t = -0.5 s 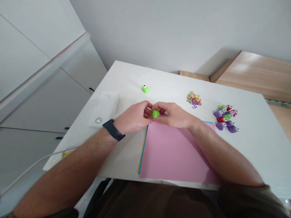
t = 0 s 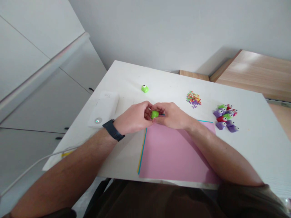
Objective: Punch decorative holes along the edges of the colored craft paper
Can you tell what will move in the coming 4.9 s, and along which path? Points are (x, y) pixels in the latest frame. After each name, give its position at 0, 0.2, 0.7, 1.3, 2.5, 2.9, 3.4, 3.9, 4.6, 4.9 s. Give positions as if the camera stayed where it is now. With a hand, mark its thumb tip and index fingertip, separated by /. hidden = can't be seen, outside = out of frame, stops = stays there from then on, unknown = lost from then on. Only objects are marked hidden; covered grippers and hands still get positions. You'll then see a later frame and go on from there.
small green craft punch: (155, 114) (155, 115) (155, 114) (156, 113) (160, 109) stops
left hand: (155, 122)/(155, 113) (157, 124)/(155, 113) (157, 124)/(154, 114) (158, 124)/(155, 113) (156, 118)/(155, 114) (156, 115)/(155, 116) (157, 114)/(155, 116) stops
right hand: (155, 120)/(154, 117) (155, 120)/(154, 117) (156, 120)/(153, 117) (156, 119)/(153, 116) (162, 113)/(157, 108) stops

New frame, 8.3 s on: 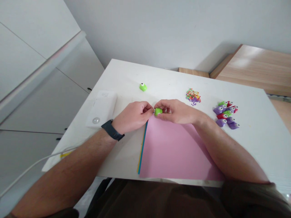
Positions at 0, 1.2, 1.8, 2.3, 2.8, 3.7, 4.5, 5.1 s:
left hand: (155, 110)/(153, 114) (155, 111)/(154, 114) (152, 115)/(154, 110) (153, 115)/(154, 109) (154, 116)/(154, 110) (154, 116)/(154, 110) (160, 122)/(155, 110) (160, 122)/(154, 111)

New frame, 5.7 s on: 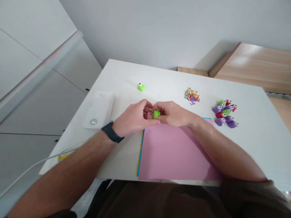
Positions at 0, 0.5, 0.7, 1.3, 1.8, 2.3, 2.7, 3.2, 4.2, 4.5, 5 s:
left hand: (160, 122)/(153, 110) (155, 121)/(153, 112) (153, 120)/(153, 112) (154, 117)/(153, 116) (155, 115)/(153, 116) (155, 115)/(153, 116) (156, 115)/(153, 116) (163, 123)/(156, 113) (155, 116)/(156, 112) stops
right hand: (158, 119)/(156, 116) (159, 118)/(154, 114) (161, 116)/(156, 112) (164, 117)/(158, 112) (162, 118)/(157, 114) stops

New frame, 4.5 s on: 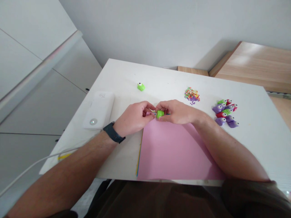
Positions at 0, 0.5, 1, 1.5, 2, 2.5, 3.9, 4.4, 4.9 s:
small green craft punch: (160, 114) (160, 114) (159, 115) (159, 115) (158, 115) (159, 115) (169, 100) (174, 95) (186, 93)
left hand: (155, 116)/(155, 111) (156, 116)/(155, 111) (163, 125)/(157, 111) (163, 123)/(157, 113) (163, 122)/(157, 113) (162, 123)/(156, 113) (153, 118)/(154, 115) stops
right hand: (161, 119)/(157, 114) (161, 119)/(158, 116) (161, 120)/(159, 117) (161, 119)/(158, 118) (161, 119)/(158, 118) (160, 119)/(158, 117) (170, 103)/(164, 98) (177, 92)/(169, 95) (185, 89)/(186, 98)

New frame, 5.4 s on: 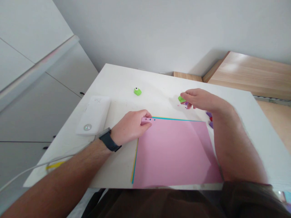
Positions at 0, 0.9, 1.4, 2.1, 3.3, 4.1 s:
small green craft punch: (182, 99) (181, 94) (178, 97) (172, 103) (159, 112) (159, 113)
left hand: (150, 123)/(151, 120) (150, 123)/(151, 120) (150, 123)/(150, 120) (150, 129)/(148, 129) (146, 117)/(147, 117) (146, 115)/(146, 117)
right hand: (179, 95)/(184, 103) (181, 86)/(178, 101) (178, 90)/(174, 104) (170, 95)/(169, 111) (158, 108)/(161, 114) (157, 110)/(160, 115)

